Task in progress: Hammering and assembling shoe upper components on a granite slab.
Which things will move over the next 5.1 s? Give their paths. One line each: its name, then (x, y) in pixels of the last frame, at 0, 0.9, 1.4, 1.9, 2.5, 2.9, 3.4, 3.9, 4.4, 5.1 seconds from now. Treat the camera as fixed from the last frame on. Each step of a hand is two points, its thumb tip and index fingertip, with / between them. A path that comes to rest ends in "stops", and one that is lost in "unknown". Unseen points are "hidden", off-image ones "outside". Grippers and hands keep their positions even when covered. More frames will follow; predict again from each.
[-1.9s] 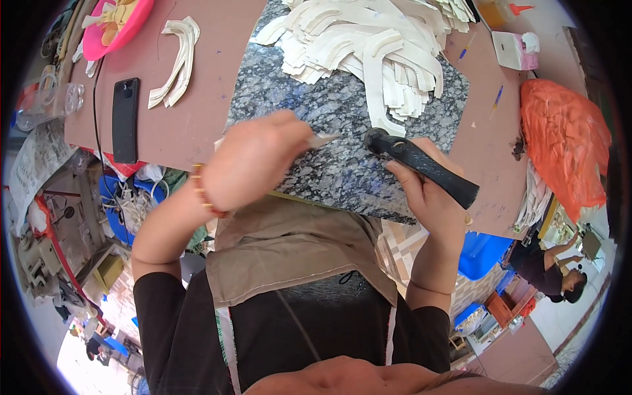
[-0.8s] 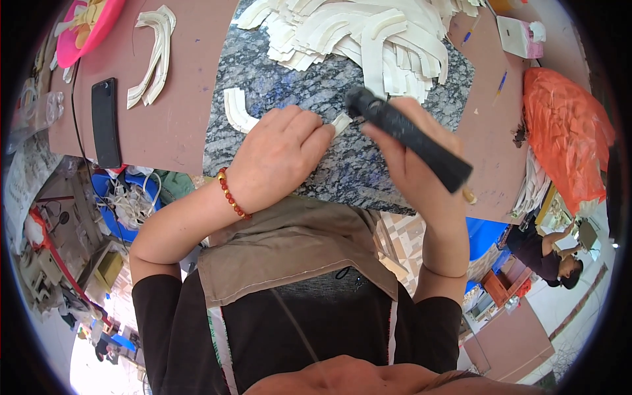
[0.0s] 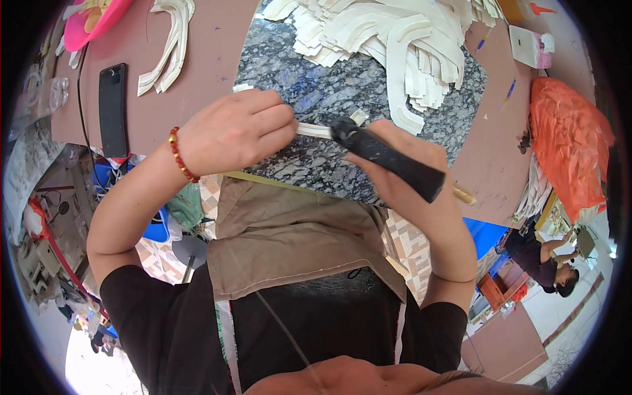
black hammer with wooden handle: (389, 158) (397, 142) (370, 170) (367, 172) (359, 171) (353, 173) (325, 173) (426, 149) (421, 153) (391, 160)
curved white shoe upper strip: (304, 129) (328, 126) (340, 117) (335, 122) (330, 127) (327, 130) (338, 121) (331, 127) (188, 38) (196, 39)
curved white shoe upper strip: (396, 63) (396, 63) (396, 63) (396, 63) (396, 63) (396, 63) (396, 63) (396, 63) (396, 63) (386, 77)
left hand: (272, 144)/(294, 129) (302, 154)/(315, 140) (293, 154)/(298, 144) (271, 163)/(286, 149) (270, 150)/(284, 138) (264, 162)/(277, 148) (274, 160)/(257, 144) (292, 148)/(316, 118) (197, 66)/(176, 42) (383, 51)/(396, 23)
right hand: (354, 160)/(369, 147) (356, 139)/(373, 126) (337, 162)/(352, 151) (335, 171)/(346, 157) (327, 170)/(337, 154) (322, 176)/(330, 162) (306, 172)/(308, 151) (393, 150)/(403, 138) (392, 152)/(400, 141) (361, 155)/(377, 145)

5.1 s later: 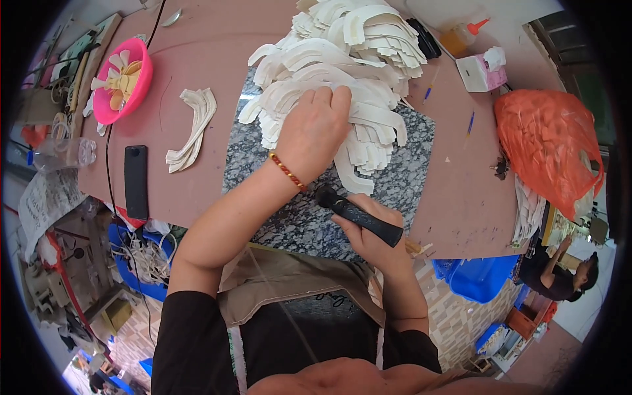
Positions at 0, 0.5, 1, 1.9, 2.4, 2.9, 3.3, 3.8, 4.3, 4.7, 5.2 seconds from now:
black hammer with wooden handle: (360, 216) (370, 214) (401, 215) (361, 228) (360, 228) (369, 222) (355, 227) (350, 222) (345, 220) (341, 218) (336, 215)
curved white shoe upper strip: (341, 148) (340, 145) (270, 217) (278, 215) (270, 217) (266, 220) (269, 221) (271, 217) (269, 216) (271, 217) (283, 207)
left hand: (342, 125)/(346, 100) (340, 116)/(347, 103) (304, 203)/(312, 192) (294, 203)/(309, 191) (299, 204)/(309, 195) (292, 210)/(307, 200) (288, 210)/(300, 198) (285, 205)/(290, 188) (282, 212)/(292, 199) (277, 212)/(284, 196) (276, 218)/(286, 201)
right hand: (334, 216)/(347, 206) (342, 213)/(356, 205) (367, 219)/(378, 209) (332, 230)/(345, 220) (332, 229)/(344, 220) (334, 223)/(346, 213) (332, 223)/(343, 210) (323, 221)/(333, 210) (320, 219)/(330, 207) (314, 217)/(324, 204) (310, 215)/(320, 203)

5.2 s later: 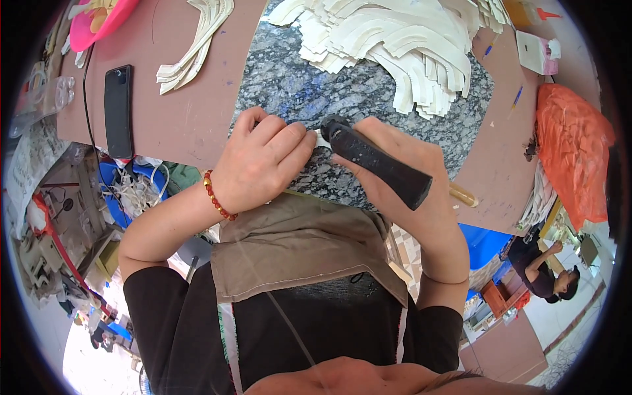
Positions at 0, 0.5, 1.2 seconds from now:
black hammer with wooden handle: (378, 164) (377, 165) (369, 153)
right hand: (344, 159)/(359, 146) (341, 160)/(356, 145) (333, 155)/(348, 140)

